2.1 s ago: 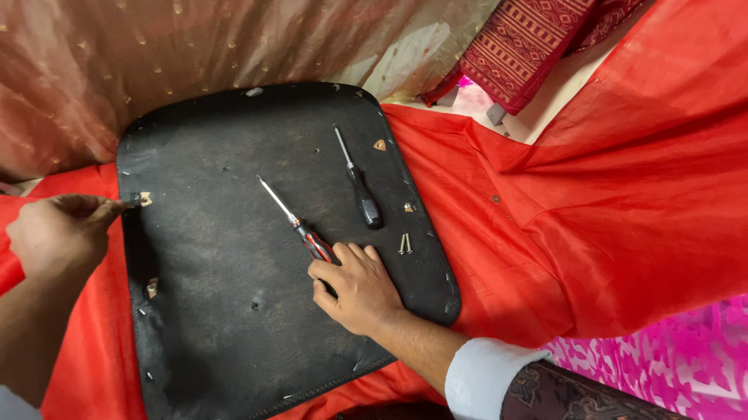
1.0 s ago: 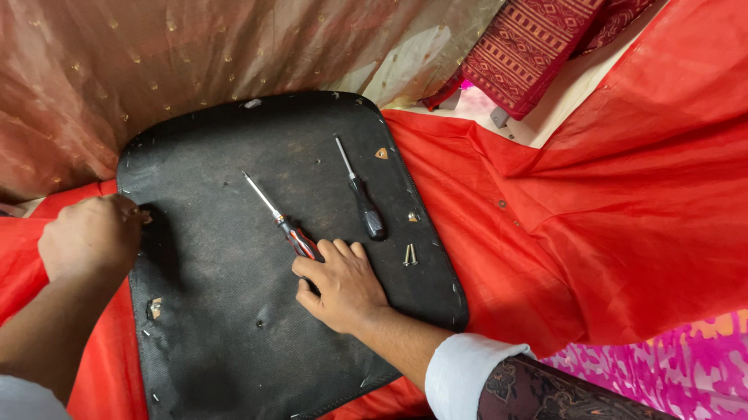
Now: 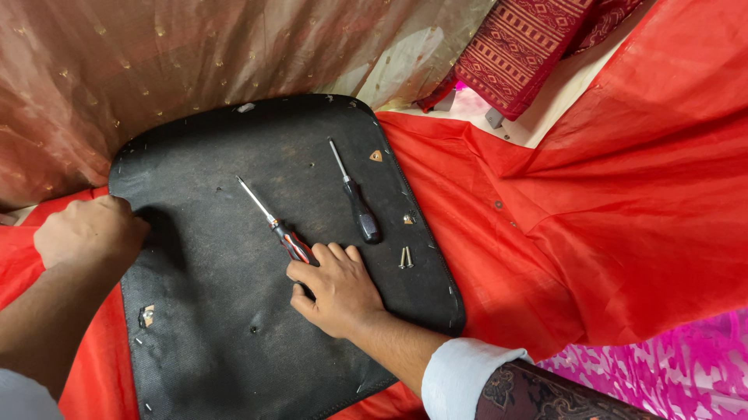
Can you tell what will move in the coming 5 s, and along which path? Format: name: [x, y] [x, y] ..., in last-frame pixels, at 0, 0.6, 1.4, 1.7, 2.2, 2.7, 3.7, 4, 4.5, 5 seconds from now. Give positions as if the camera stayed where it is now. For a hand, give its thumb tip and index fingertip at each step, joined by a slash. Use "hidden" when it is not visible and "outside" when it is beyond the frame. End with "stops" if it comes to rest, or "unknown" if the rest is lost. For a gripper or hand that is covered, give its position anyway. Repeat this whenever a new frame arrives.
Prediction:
red and black screwdriver: [279, 230] [264, 239] [254, 218] [256, 210] [258, 207] [277, 204] [280, 199] [280, 199] [283, 200] [283, 217]
left hand: [147, 228]/[116, 224] [139, 233]/[115, 222] [122, 217]/[99, 214] [108, 196]/[83, 209] [103, 192]/[75, 204] [131, 200]/[98, 198] [126, 190]/[89, 195] [121, 195]/[105, 197] [119, 201]/[118, 198] [154, 222]/[149, 197]
right hand: [298, 291]/[300, 281] [281, 296]/[283, 288] [274, 277]/[276, 268] [276, 272]/[278, 262] [277, 277]/[280, 266] [295, 272]/[297, 261] [301, 267]/[304, 256] [302, 268]/[304, 257] [303, 269]/[306, 258] [301, 284]/[304, 273]

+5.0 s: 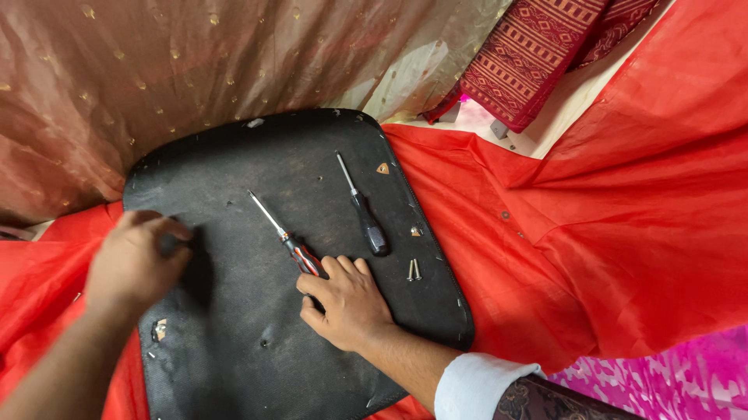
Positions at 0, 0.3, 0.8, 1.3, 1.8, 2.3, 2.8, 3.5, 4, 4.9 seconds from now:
red and black screwdriver: [290, 243] [293, 254] [253, 269] [184, 288] [68, 265] [69, 259] [15, 228] [46, 227] [47, 233] [40, 239]
left hand: [178, 249]/[174, 227] [245, 295]/[239, 273] [261, 320]/[247, 263] [233, 347]/[207, 303] [63, 274]/[22, 273] [55, 247]/[8, 266] outside [15, 201]/outside outside [7, 201]/outside
right hand: [307, 302]/[309, 292] [308, 314]/[310, 305] [267, 363]/[258, 324] [283, 346]/[247, 273] [317, 354]/[296, 252] unknown

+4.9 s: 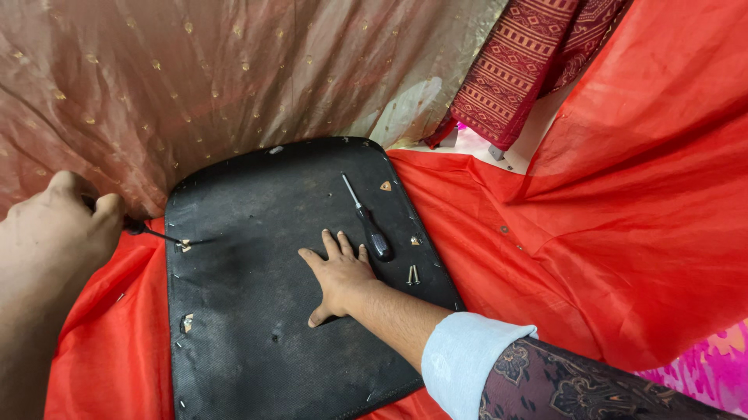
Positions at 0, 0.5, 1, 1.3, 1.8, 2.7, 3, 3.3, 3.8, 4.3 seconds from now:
left hand: [116, 197]/[87, 196] [110, 199]/[79, 203] [133, 212]/[94, 193] [108, 204]/[74, 206] [135, 208]/[90, 199] [118, 212]/[84, 209] [126, 214]/[86, 205] [114, 207]/[86, 200] [128, 216]/[89, 208] [115, 209]/[88, 204]

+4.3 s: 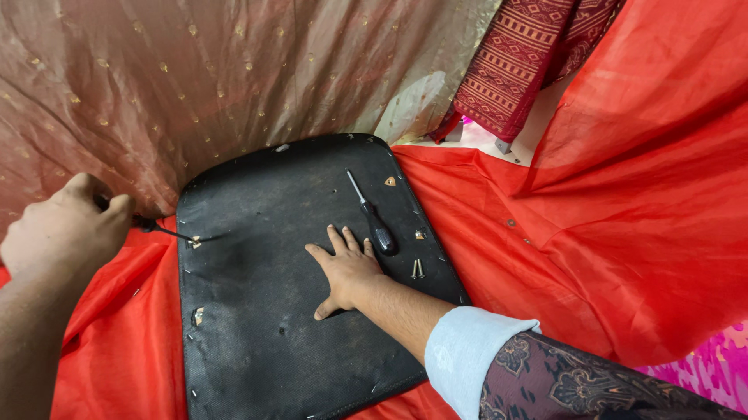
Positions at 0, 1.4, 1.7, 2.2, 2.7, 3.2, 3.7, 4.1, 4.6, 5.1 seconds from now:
left hand: [125, 206]/[99, 202] [138, 205]/[112, 190] [129, 204]/[96, 197] [143, 206]/[106, 192] [133, 211]/[108, 211] [125, 194]/[102, 201] [135, 209]/[106, 198] [126, 202]/[96, 199] [139, 211]/[99, 194] [141, 211]/[111, 206]

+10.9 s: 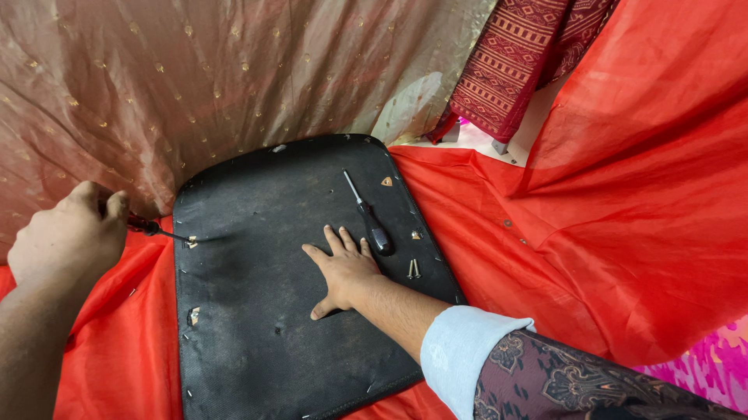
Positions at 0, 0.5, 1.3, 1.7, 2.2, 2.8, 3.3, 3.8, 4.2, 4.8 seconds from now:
left hand: [125, 202]/[102, 202] [139, 209]/[107, 202] [138, 210]/[110, 201] [132, 212]/[111, 203] [146, 215]/[110, 208] [128, 207]/[110, 207] [142, 219]/[112, 204] [133, 209]/[116, 208] [137, 208]/[123, 204] [154, 213]/[121, 201]

